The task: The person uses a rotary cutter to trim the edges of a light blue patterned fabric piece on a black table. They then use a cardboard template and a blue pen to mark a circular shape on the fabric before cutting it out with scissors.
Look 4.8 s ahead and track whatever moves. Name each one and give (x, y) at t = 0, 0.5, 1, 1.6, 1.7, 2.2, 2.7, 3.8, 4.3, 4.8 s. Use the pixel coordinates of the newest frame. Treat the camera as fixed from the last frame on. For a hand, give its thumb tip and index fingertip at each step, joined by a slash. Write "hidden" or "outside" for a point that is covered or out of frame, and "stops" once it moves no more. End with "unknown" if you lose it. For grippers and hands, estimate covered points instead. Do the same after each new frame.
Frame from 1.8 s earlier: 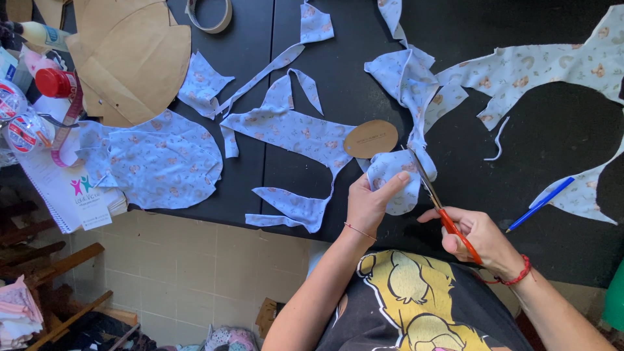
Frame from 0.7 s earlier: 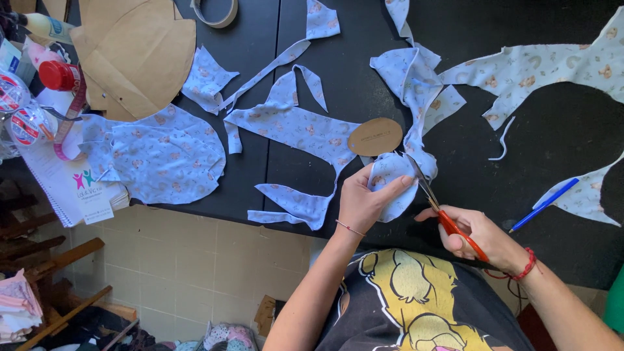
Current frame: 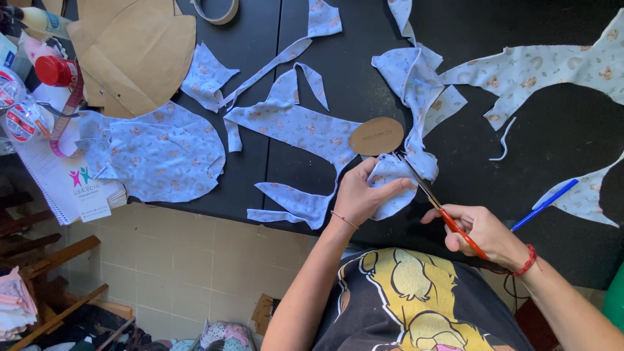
orange-handled scissors: (442, 211) (439, 215) (440, 213) (444, 221) (441, 224) (436, 221) (435, 213) (429, 216) (431, 223) (421, 220)
small oval blue fabric piece: (393, 185) (391, 181) (393, 184) (381, 191) (380, 190) (386, 198) (386, 198) (385, 204) (375, 206) (375, 194)
left hand: (408, 181)/(393, 172) (404, 177)/(385, 140) (403, 179)/(389, 149) (390, 183)/(383, 157) (388, 182)/(381, 161) (392, 190)/(385, 165) (392, 191)/(387, 164) (393, 193)/(388, 169) (386, 194)/(383, 178) (387, 192)/(382, 187)
right hand: (443, 245)/(427, 217) (437, 243)/(419, 223) (443, 242)/(423, 224) (443, 256)/(431, 237) (440, 259)/(428, 240) (442, 251)/(415, 228) (442, 245)/(416, 221) (428, 248)/(411, 221) (431, 257)/(418, 234) (427, 254)/(404, 221)

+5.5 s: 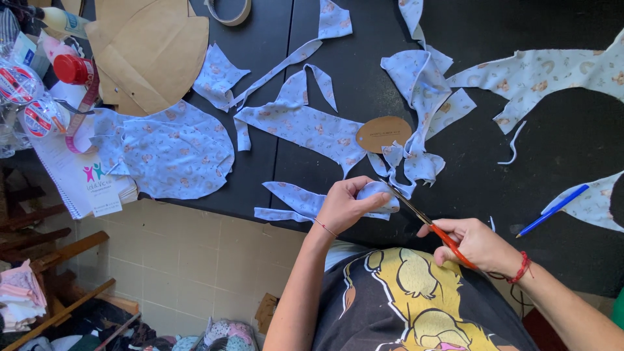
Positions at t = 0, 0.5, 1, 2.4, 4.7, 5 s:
orange-handled scissors: (432, 227) (424, 218) (430, 225) (435, 195) hidden (345, 201)
small oval blue fabric piece: (378, 198) (385, 201) (380, 206) (316, 234) (348, 139) (320, 139)
rounded blue fabric panel: (177, 151) (177, 151) (177, 151) (177, 151) (177, 151) (244, 137)
left hand: (389, 197)/(384, 193) (396, 197)/(392, 194) (394, 203)/(389, 199) (319, 215)/(325, 210) (78, 144)/(63, 140) (81, 141)/(66, 136)
right hand: (427, 261)/(418, 234) (424, 252)/(408, 217) (421, 257)/(413, 225) (452, 213)/(444, 194) (356, 128)/(365, 112) (265, 102)/(278, 90)

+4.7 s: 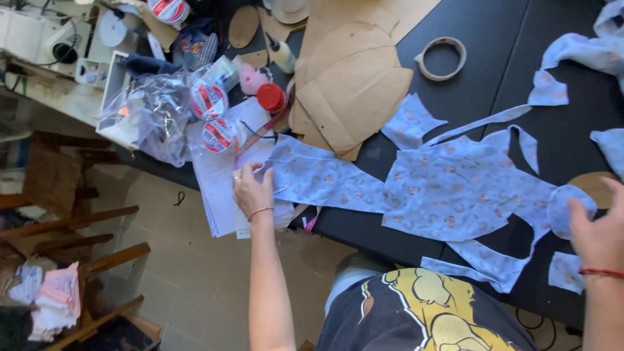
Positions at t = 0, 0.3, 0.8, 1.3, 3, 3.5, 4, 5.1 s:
rounded blue fabric panel: (449, 188) (454, 193) (466, 189) hidden hidden hidden (438, 222) (384, 235)
wide blue fabric panel: hidden (452, 182) (476, 168) hidden (481, 189) stops
long narrow blue fabric panel: (331, 181) (331, 181) (331, 181) (333, 189) (392, 216) (383, 219) (365, 204) (365, 204)
left hand: (269, 173)/(259, 168) (273, 170)/(261, 164) (266, 172)/(260, 168) (275, 181)/(264, 181) (338, 227)/(329, 226) (338, 233)/(329, 234) (313, 252)/(302, 241) (333, 240)/(336, 237)
right hand: (568, 201)/(585, 188) (498, 165)/(508, 155) (524, 168)/(537, 167) unknown

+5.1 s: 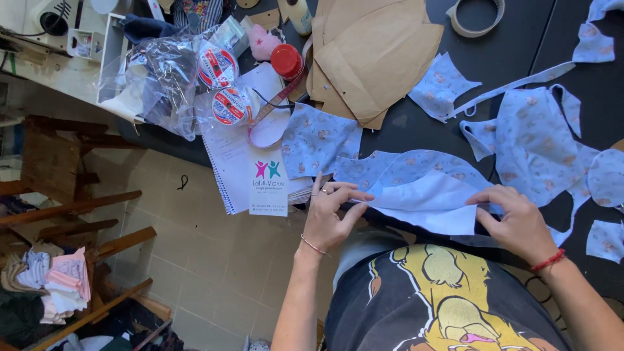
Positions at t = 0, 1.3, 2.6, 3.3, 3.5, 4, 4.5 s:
rounded blue fabric panel: (424, 198) (414, 189) (408, 185) (430, 191) stops
small blue fabric sleeve piece: (319, 141) (319, 141) (319, 141) (325, 140) (342, 138) (432, 178) (416, 171)
left hand: (366, 205)/(369, 202) (367, 221)/(360, 221) (357, 177)/(344, 159) (303, 133)/(285, 129) (320, 142)/(315, 139) (391, 176)/(382, 159) (349, 165)/(342, 158)
right hand: (477, 212)/(468, 206) (448, 202)/(455, 197) (462, 189)/(467, 174) (468, 185)/(464, 170) (482, 179)/(476, 169) (456, 186)/(468, 149) (447, 198)/(439, 181)

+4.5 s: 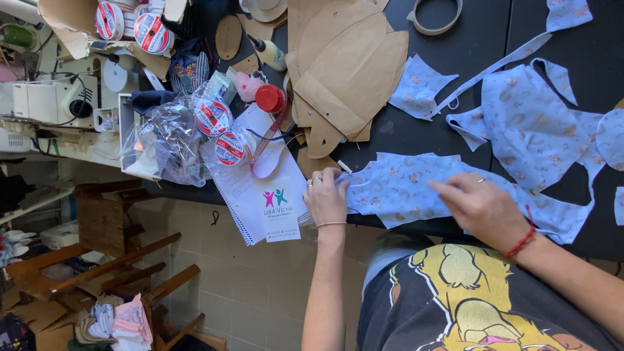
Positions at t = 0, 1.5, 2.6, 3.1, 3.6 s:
small oval blue fabric piece: (611, 138) (611, 138) hidden hidden outside
stack of brown paper patterns: (350, 71) (350, 71) (350, 71) (352, 59) (339, 31)
left hand: (347, 181)/(338, 176) (387, 179)/(370, 152) (420, 181)/(428, 169) (396, 132)/(378, 108) (367, 97)/(364, 97)
right hand: (443, 198)/(431, 183) (590, 167)/(589, 166) unknown

